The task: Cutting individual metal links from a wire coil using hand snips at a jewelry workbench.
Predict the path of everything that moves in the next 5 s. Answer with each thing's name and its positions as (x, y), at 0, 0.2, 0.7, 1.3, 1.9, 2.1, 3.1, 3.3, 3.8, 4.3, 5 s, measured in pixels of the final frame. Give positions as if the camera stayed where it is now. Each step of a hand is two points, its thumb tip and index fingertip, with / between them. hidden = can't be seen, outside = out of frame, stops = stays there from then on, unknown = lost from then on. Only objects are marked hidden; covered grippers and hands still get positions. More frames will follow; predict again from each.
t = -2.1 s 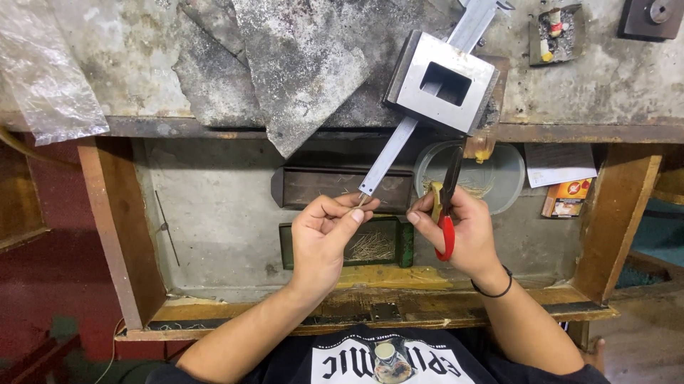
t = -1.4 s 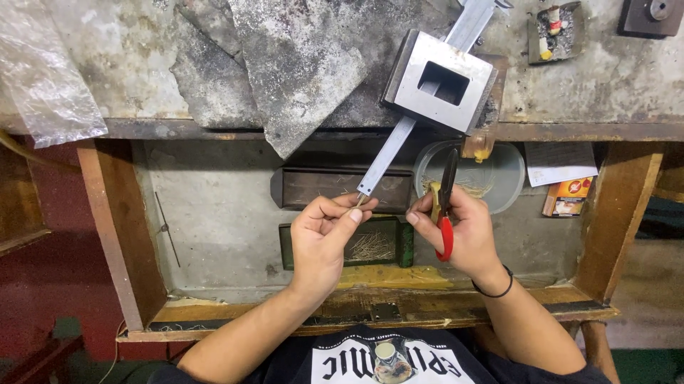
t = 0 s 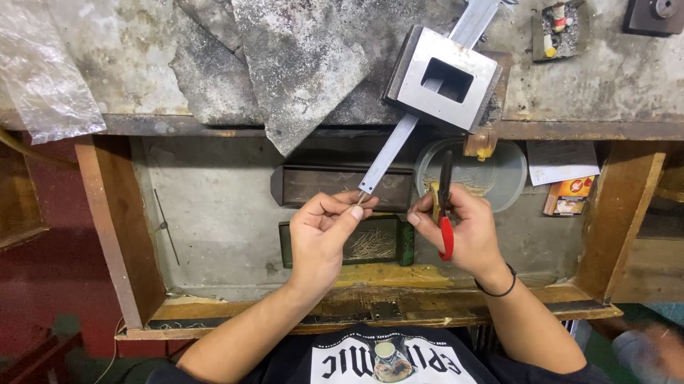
hand snips with red and yellow handles: (442, 206) (438, 217) (427, 232) (417, 229) (414, 227) (414, 227) (415, 229) (412, 236) (405, 249) (403, 249) (433, 256)
small bunch of thin gold wires: (360, 199) (360, 199) (360, 200) (359, 201) (360, 202) (359, 202) (358, 203) (358, 209) (358, 219) (358, 219) (357, 204)
left hand: (360, 209)/(354, 213) (360, 209)/(352, 212) (358, 209)/(350, 212) (360, 210)/(354, 213) (360, 211)/(352, 214) (360, 211)/(352, 213) (359, 212)/(352, 215) (360, 218)/(352, 222) (358, 226)/(350, 231) (357, 225)/(348, 231) (357, 215)/(350, 218)
right hand: (410, 215)/(423, 210) (420, 228)/(435, 214) (427, 259)/(441, 245) (409, 257)/(424, 242) (407, 256)/(421, 243) (407, 256)/(422, 244) (409, 253)/(425, 247) (405, 258)/(424, 253) (405, 266)/(419, 263) (399, 264)/(410, 263) (435, 277)/(425, 257)

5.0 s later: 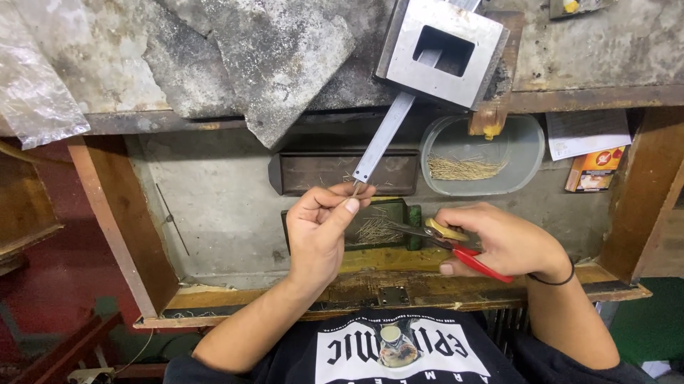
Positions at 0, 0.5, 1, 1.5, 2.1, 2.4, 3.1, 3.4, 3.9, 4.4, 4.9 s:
hand snips with red and yellow handles: (441, 240) (442, 242) (442, 240) (432, 226) (424, 217) (422, 216) (420, 216) (418, 214) (416, 214) (414, 234) (411, 249)
small bunch of thin gold wires: (356, 191) (358, 189) (358, 187) (357, 189) (355, 190) (356, 190) (355, 191) (354, 190) (355, 189) (359, 205) (360, 224)
left hand: (356, 202)/(349, 206) (357, 200)/(350, 206) (357, 199)/(348, 206) (355, 200)/(349, 201) (355, 199)/(348, 201) (355, 199)/(348, 201) (353, 199)/(346, 201) (354, 200)/(345, 204) (355, 198)/(346, 200) (356, 213)/(347, 218) (358, 230)/(348, 237)
right hand: (443, 263)/(433, 242) (441, 273)/(462, 243) (440, 273)/(461, 243) (432, 252)/(440, 236) (416, 242)/(430, 231) (414, 241)/(426, 231) (412, 241)/(425, 230) (411, 239)/(426, 230) (408, 238)/(427, 231) (408, 254)/(432, 250) (409, 269)/(427, 265)

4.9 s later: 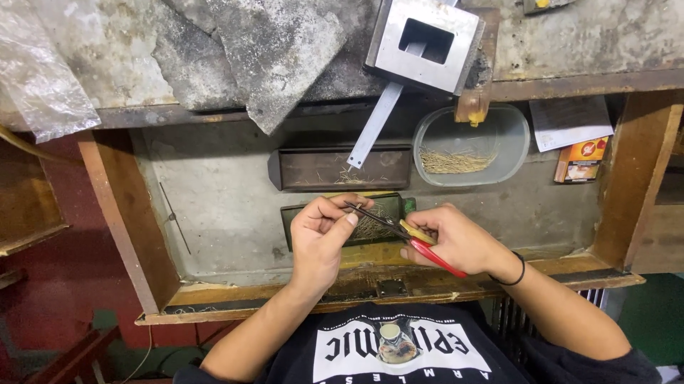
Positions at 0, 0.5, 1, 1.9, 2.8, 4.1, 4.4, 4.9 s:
hand snips with red and yellow handles: (406, 235) (401, 237) (398, 225) (411, 214) (543, 219) (514, 201) (517, 199) (518, 195)
left hand: (355, 214)/(345, 222) (357, 218)/(347, 225) (355, 210)/(346, 216) (352, 211)/(349, 212) (375, 263)/(369, 259) (380, 253)/(365, 253) (383, 256)/(371, 251) (392, 232)/(374, 232)
right hand: (405, 254)/(423, 250) (396, 254)/(415, 250) (401, 244)/(416, 243) (409, 235)/(431, 238) (513, 226)/(520, 225) (491, 201)/(533, 204) (492, 199)/(538, 203) (494, 195)/(540, 205)

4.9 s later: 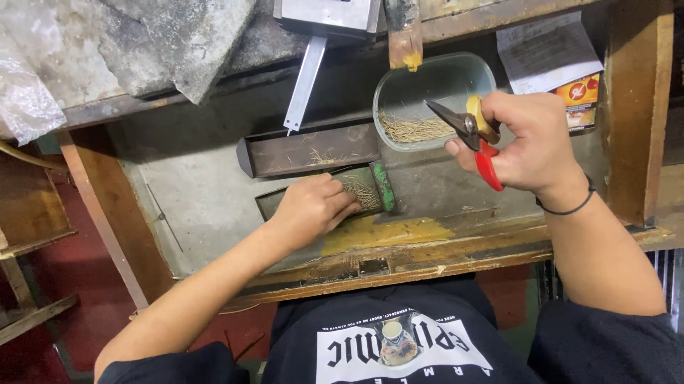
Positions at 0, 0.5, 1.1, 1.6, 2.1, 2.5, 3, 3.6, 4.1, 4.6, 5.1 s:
hand snips with red and yellow handles: (476, 135) (478, 134) (486, 129) (492, 123) (493, 122) (494, 118) (529, 98) (527, 106) (534, 102) (536, 102) (523, 80)
green metal tray: (325, 198) (325, 198) (333, 230) stops
left hand: (361, 203)/(344, 205) (329, 184)/(328, 170) (327, 196)/(333, 183) (297, 172)/(295, 130) (301, 181)/(298, 138) (309, 187)/(305, 139) (425, 114)/(426, 115) (425, 116)/(431, 116) (434, 117)/(444, 110) (442, 112)/(449, 103) (448, 99)/(456, 99)
right hand: (450, 140)/(501, 142) (452, 139)/(500, 138) (458, 133)/(498, 137) (464, 126)/(491, 129) (466, 125)/(499, 131) (467, 120)/(498, 130) (491, 105)/(508, 102) (494, 104)/(514, 106) (500, 98)/(519, 101) (501, 98)/(521, 100) (493, 96)/(519, 92)

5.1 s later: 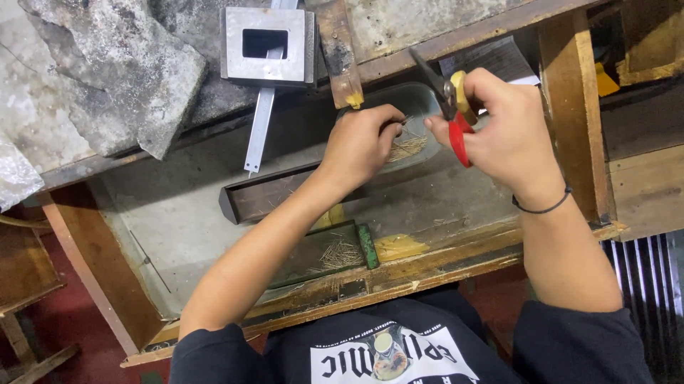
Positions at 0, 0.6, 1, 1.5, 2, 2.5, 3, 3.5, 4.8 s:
hand snips with red and yellow handles: (453, 106) (430, 106) (411, 140) (414, 140) (411, 142) (403, 147) (397, 153) (361, 218) (294, 184)
small bunch of thin gold wires: (405, 124) (398, 119) (397, 112) (398, 113) (399, 112) (399, 114) (395, 119) (327, 192) (257, 202)
left hand: (396, 126)/(404, 124) (393, 126)/(399, 123) (395, 120)/(399, 128) (400, 120)/(404, 125) (401, 123)/(404, 120) (399, 121)/(406, 119) (397, 126)/(402, 125) (320, 193)/(324, 184) (251, 207)/(256, 202)
right hand: (431, 122)/(451, 116) (441, 123)/(457, 119) (447, 138)/(431, 130) (438, 132)/(430, 130) (440, 130)/(430, 131) (435, 129)/(427, 133) (423, 127)/(418, 139) (333, 208)/(352, 199) (265, 205)/(278, 193)

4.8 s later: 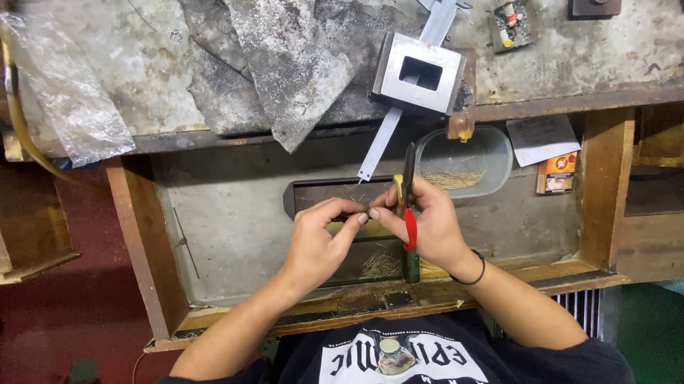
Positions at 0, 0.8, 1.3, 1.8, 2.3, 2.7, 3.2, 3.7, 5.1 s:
hand snips with red and yellow handles: (407, 201) (410, 183) (406, 183) (408, 186) (444, 190) (446, 188) (446, 190) (447, 191) (426, 215)
small bunch of thin gold wires: (367, 210) (370, 204) (366, 200) (362, 197) (361, 189) stops
left hand: (363, 214)/(367, 210) (370, 213)/(361, 211) (365, 209)/(363, 209) (362, 206)/(361, 206) (359, 197)/(357, 202) stops
right hand: (372, 214)/(388, 205) (374, 201)/(387, 193) (372, 201)/(386, 194) (368, 199)/(386, 194) (406, 196)/(422, 193) (412, 193)/(426, 191) (411, 193)/(427, 191) (410, 196)/(425, 193) (443, 228)/(451, 220)

